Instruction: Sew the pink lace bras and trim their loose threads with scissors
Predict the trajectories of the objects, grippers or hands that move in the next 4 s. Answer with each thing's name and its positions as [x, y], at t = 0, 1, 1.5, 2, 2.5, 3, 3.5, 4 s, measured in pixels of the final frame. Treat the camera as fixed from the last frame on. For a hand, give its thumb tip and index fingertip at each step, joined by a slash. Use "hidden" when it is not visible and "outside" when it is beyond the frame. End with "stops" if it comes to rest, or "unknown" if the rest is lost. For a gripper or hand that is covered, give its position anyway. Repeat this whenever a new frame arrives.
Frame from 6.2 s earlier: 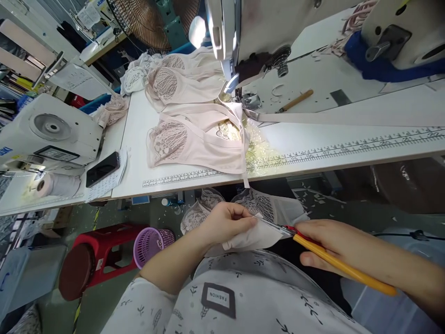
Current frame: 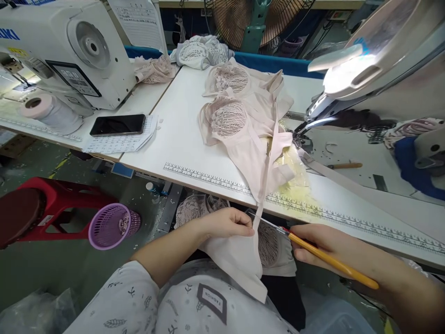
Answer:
scissors with yellow and red handles: [309, 247] [308, 275] [345, 292] [362, 307] [366, 315] [350, 313] [326, 311] [318, 307]
pink lace bra piece: [233, 255] [268, 250] [281, 261] [294, 270] [331, 305] [302, 276] [288, 267] [284, 265]
left hand: [255, 235]/[244, 236] [266, 230]/[269, 228] [288, 242]/[290, 224] [294, 246]/[285, 241] [341, 299]/[349, 290] [332, 273]/[296, 263] [308, 260]/[288, 257] [309, 259]/[283, 254]
right hand: [290, 258]/[308, 255] [293, 258]/[292, 260] [311, 272]/[309, 274] [328, 279]/[324, 285] [334, 291]/[332, 295] [341, 319]/[313, 300] [312, 314]/[313, 316] [295, 303]/[316, 315]

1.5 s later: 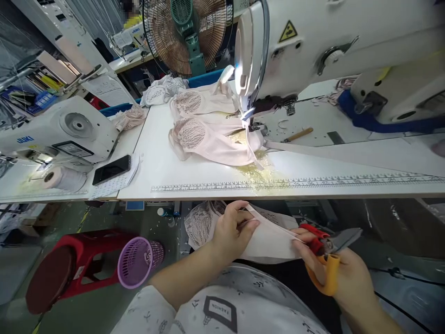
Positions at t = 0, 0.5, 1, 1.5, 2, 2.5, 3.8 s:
scissors with yellow and red handles: [327, 252] [334, 260] [338, 266] [332, 271] [319, 277] [318, 278] [291, 246]
pink lace bra piece: [261, 241] [267, 244] [300, 265] [274, 247] [266, 244] [262, 243] [262, 239]
left hand: [255, 221]/[249, 206] [258, 223]/[255, 222] [299, 256]/[306, 245] [291, 236]/[273, 239] [279, 232]/[266, 235] [280, 231]/[263, 234] [267, 228]/[263, 233]
right hand: [293, 244]/[297, 247] [299, 244]/[301, 250] [304, 252]/[309, 258] [317, 277]/[305, 270] [300, 283]/[314, 288] [295, 279]/[321, 287] [275, 237]/[280, 245]

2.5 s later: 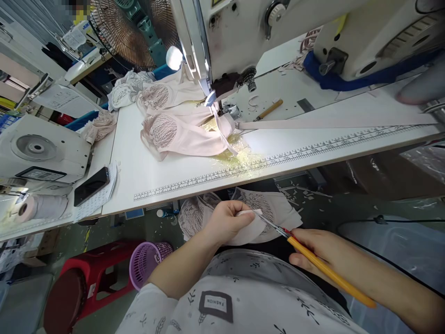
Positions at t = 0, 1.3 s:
scissors with yellow and red handles: [305, 250] [275, 226]
left hand: [260, 215]/[247, 221] [249, 214]/[247, 219]
right hand: [283, 257]/[308, 258] [260, 221]/[266, 226]

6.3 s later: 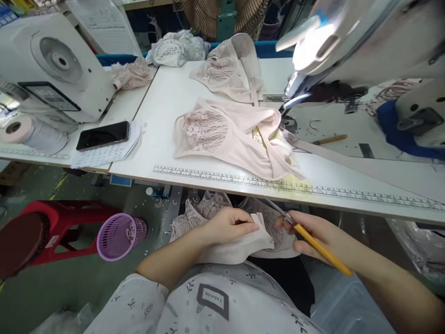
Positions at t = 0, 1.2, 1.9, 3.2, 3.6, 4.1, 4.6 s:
scissors with yellow and red handles: [306, 234] hidden [282, 240] [328, 261] [318, 266] [321, 269] [318, 267]
pink lace bra piece: [236, 247] [260, 247] [266, 257] [269, 253] [261, 248] [267, 258] [271, 253]
left hand: [258, 228]/[252, 234] [265, 229]/[267, 207] [273, 244]/[280, 231] [275, 238]/[262, 240] [263, 223]/[263, 208] [304, 248]/[284, 249] [296, 241]/[275, 243]

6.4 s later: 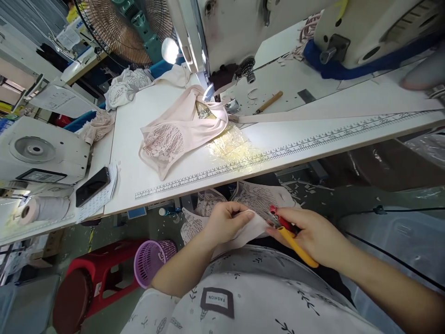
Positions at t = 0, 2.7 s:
scissors with yellow and red handles: [289, 235] [239, 150]
pink lace bra piece: [179, 133] [155, 199]
left hand: [255, 214]/[253, 221] [123, 216]/[128, 215]
right hand: [261, 226]/[286, 234] [214, 153]/[228, 149]

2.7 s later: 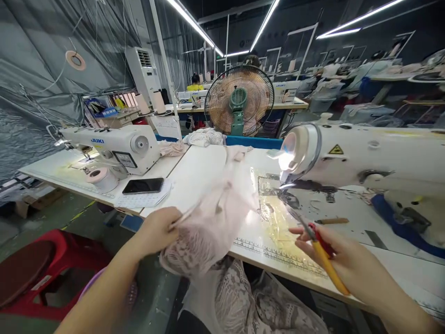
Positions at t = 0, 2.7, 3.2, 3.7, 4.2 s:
scissors with yellow and red handles: [318, 249] hidden outside outside [306, 325]
pink lace bra piece: [205, 232] outside outside outside outside
left hand: [173, 227]/[177, 229] [287, 326]/[257, 321] [286, 320]/outside [282, 314]/[286, 278] outside

